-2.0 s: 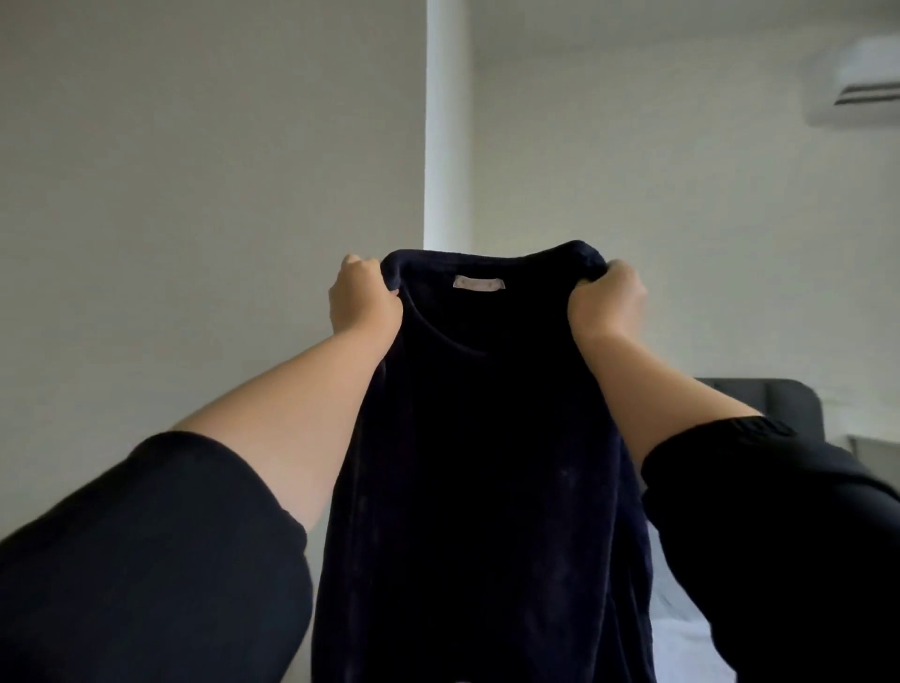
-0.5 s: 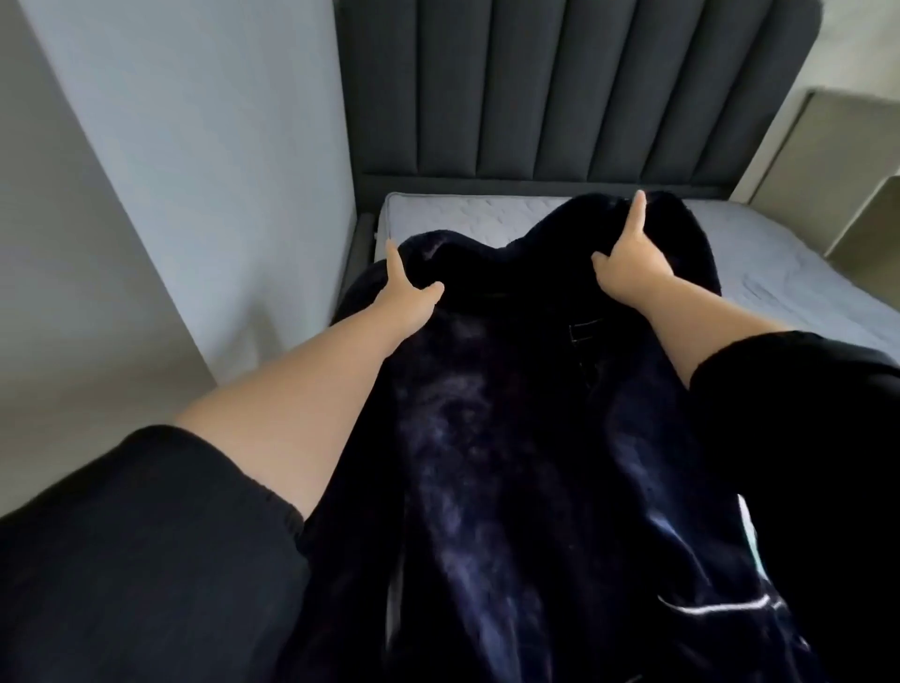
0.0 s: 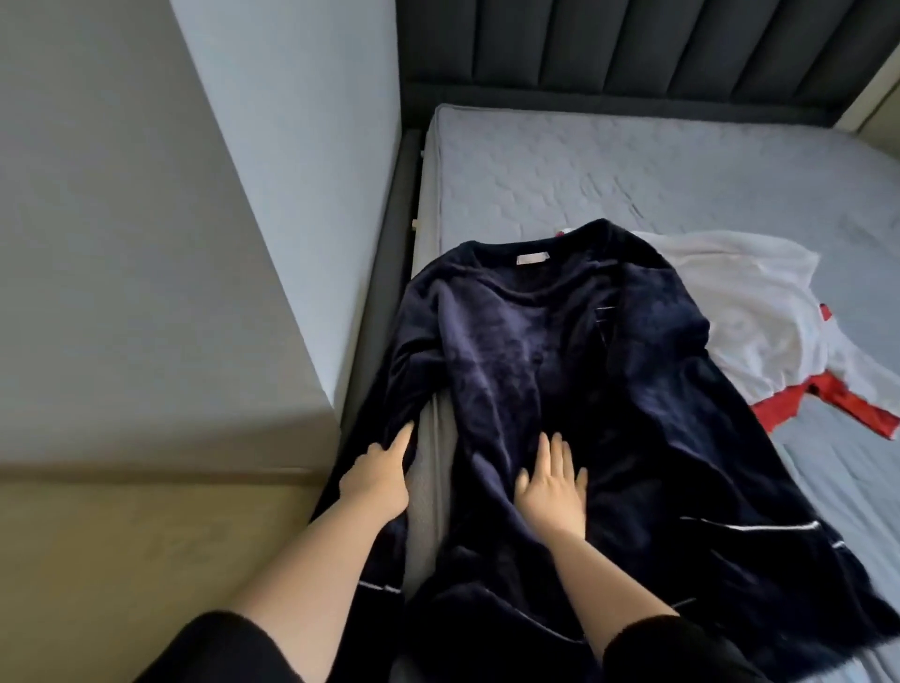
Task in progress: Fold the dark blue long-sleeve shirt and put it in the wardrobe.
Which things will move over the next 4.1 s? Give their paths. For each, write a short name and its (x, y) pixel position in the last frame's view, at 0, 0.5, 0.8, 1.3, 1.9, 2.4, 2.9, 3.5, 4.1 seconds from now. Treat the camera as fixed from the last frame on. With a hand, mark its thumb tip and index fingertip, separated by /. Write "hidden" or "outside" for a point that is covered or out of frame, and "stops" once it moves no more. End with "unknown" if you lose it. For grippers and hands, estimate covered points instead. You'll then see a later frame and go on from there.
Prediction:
dark blue long-sleeve shirt: (562, 430) (552, 425) (561, 444) (573, 481) (570, 513) (560, 497) (558, 481) (565, 467) (580, 518)
left hand: (387, 487)/(409, 421) (324, 457)/(299, 416) (428, 493)/(435, 495) (500, 653)/(467, 548) (444, 596)/outside (451, 655)/(406, 592) (479, 637)/(467, 570) outside/(526, 670) outside
right hand: (523, 471)/(546, 435) (515, 463)/(538, 429) (519, 476)/(536, 439) (546, 647)/(554, 571) (611, 661)/(592, 645) outside outside/(659, 607) (800, 638)/(845, 630) outside

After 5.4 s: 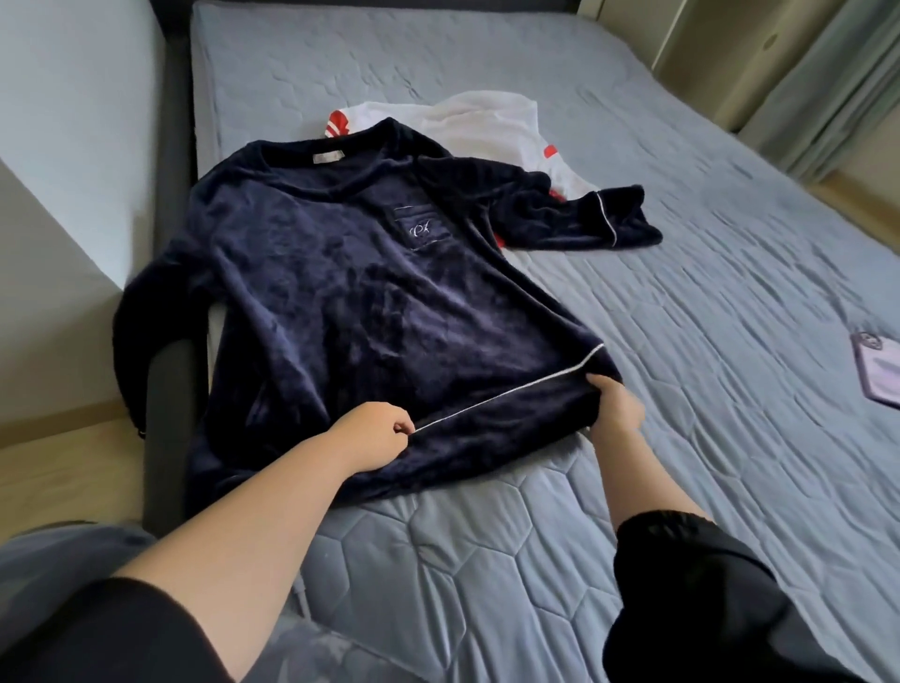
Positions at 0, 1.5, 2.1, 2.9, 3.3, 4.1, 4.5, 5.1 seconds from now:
dark blue long-sleeve shirt: (377, 303) (371, 313) (355, 312) (354, 316) (353, 320) (340, 334) (345, 334) (355, 325)
left hand: (400, 432)/(414, 436) (251, 404)/(255, 377) (266, 381)/(264, 394) (234, 441)/(226, 446) (185, 464)/(225, 439) (230, 459)/(240, 470) (188, 517)/(174, 523) (230, 410)/(216, 409)
right hand: (574, 380)/(580, 388) (366, 370)/(368, 336) (320, 353)/(319, 351) (328, 370)/(330, 365) (319, 407)/(327, 387) (282, 554)/(285, 435) (320, 499)/(297, 471) (261, 383)/(269, 344)

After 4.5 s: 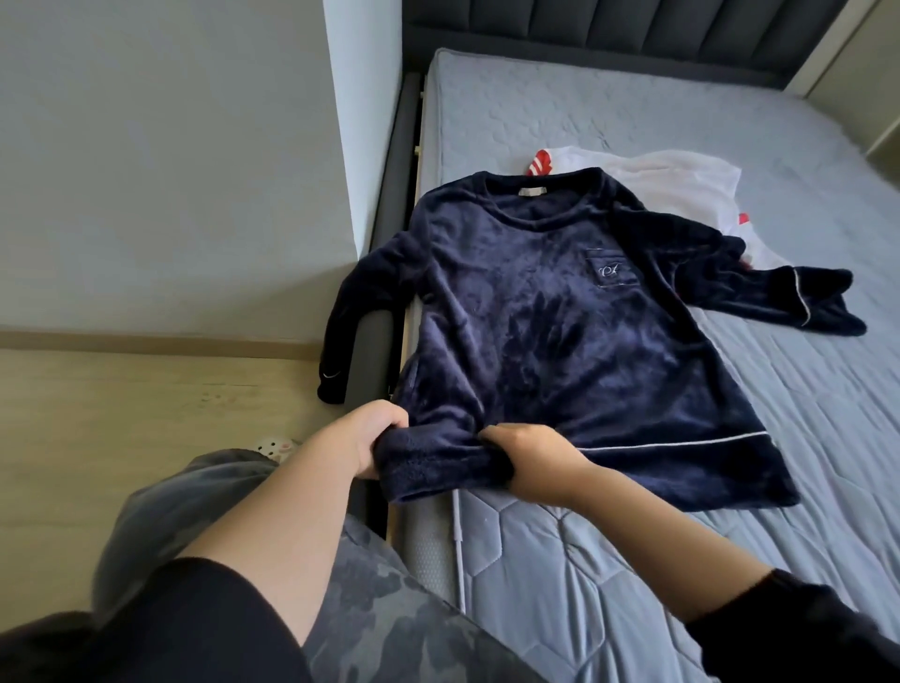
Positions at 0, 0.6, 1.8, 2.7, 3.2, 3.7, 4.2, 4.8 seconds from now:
left hand: (399, 445)/(403, 443) (428, 374)/(416, 370) (352, 266)/(366, 257) (446, 362)/(481, 329) (460, 344)/(464, 351) (496, 363)/(507, 360) (512, 389)/(522, 389) (441, 303)/(465, 313)
right hand: (496, 469)/(478, 439) (463, 358)/(471, 329) (441, 331)/(467, 302) (636, 269)/(601, 277) (590, 385)/(587, 382) (642, 406)/(641, 408) (670, 395)/(683, 371) (538, 311)/(560, 287)

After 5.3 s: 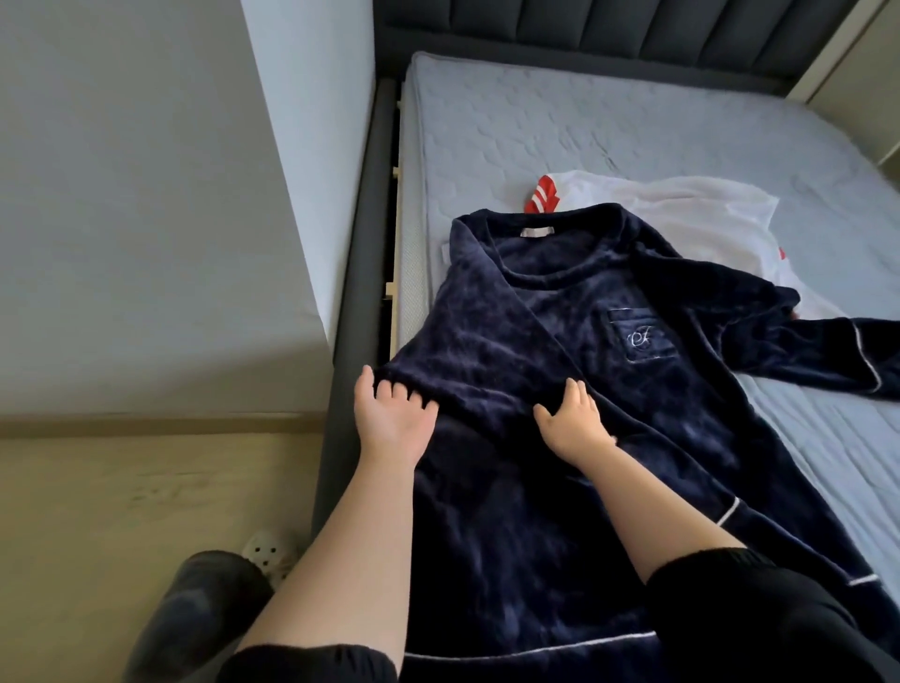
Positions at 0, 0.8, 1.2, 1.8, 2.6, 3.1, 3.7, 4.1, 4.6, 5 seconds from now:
dark blue long-sleeve shirt: (577, 430) (564, 427) (567, 432) (574, 442) (579, 435) (562, 433) (550, 437) (560, 432) (571, 432) (580, 438)
left hand: (379, 363)/(401, 367) (400, 375)/(406, 392) (514, 422)/(508, 381) (523, 488)/(515, 437) (602, 428)/(584, 385) (610, 390)/(592, 347) (596, 404)/(582, 362) (589, 407)/(579, 368) (558, 422)/(559, 379) (547, 443)/(550, 407)
right hand: (536, 404)/(570, 380) (530, 300)/(533, 307) (569, 432)/(584, 399) (700, 526)/(726, 497) (676, 426)/(688, 419) (638, 410)/(661, 393) (750, 311)/(731, 317) (733, 317)/(740, 306) (690, 333)/(668, 340) (709, 303)/(714, 279)

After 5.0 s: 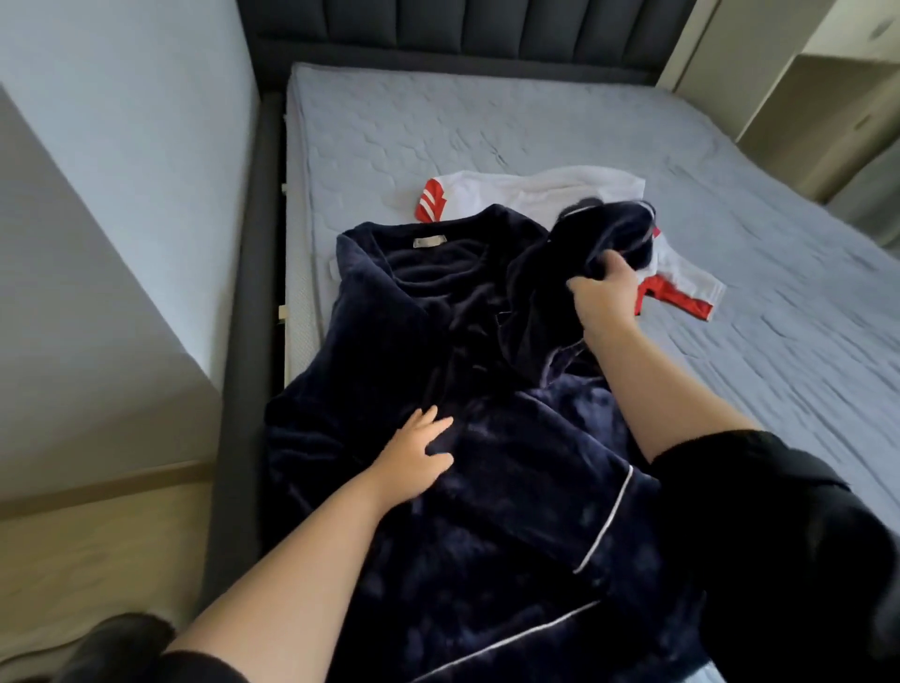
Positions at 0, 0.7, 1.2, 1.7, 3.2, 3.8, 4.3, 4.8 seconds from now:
dark blue long-sleeve shirt: (478, 437) (477, 450) (475, 446) (472, 442) (477, 458) (476, 448) (478, 428) (468, 429)
left hand: (448, 447)/(451, 410) (449, 498)/(470, 445) (422, 411)/(423, 429) (436, 448)/(435, 459) (412, 551)/(441, 504) (394, 444)/(387, 421) (469, 412)/(459, 369) (476, 397)/(471, 352)
right hand: (576, 287)/(576, 264) (526, 385)/(523, 378) (523, 411)/(520, 427) (562, 343)/(545, 332) (498, 486)/(484, 495) (559, 431)/(544, 433) (565, 340)/(566, 352) (580, 280)/(562, 280)

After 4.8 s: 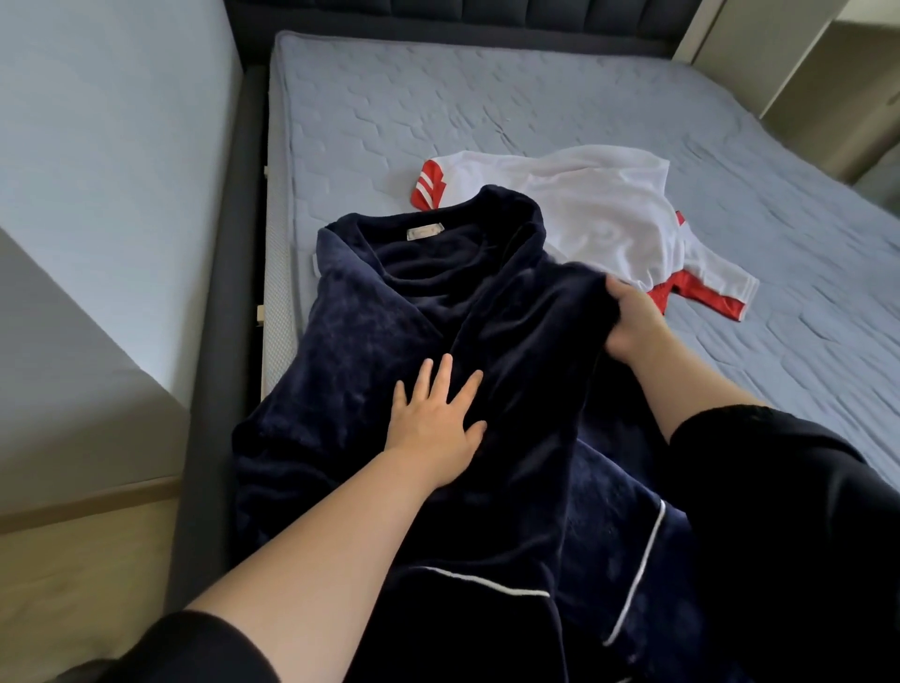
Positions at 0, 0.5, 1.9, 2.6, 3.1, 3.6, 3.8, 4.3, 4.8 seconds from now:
dark blue long-sleeve shirt: (471, 451) (476, 446) (469, 452) (493, 493) (496, 512) (493, 496) (491, 498) (491, 495) (492, 513)
left hand: (481, 416)/(475, 363) (454, 373)/(446, 330) (465, 394)/(450, 341) (434, 566)/(428, 555) (429, 649)/(417, 613) (423, 620)/(437, 532) (437, 567)/(439, 500) (450, 607)/(431, 596) outside/(427, 648)
right hand: (601, 278)/(580, 277) (561, 285)/(561, 287) (508, 303)/(524, 273) (527, 549)/(565, 505) (489, 680)/(526, 632) (487, 593)/(506, 513) (494, 558)/(510, 496) (506, 551)/(532, 517) outside/(535, 658)

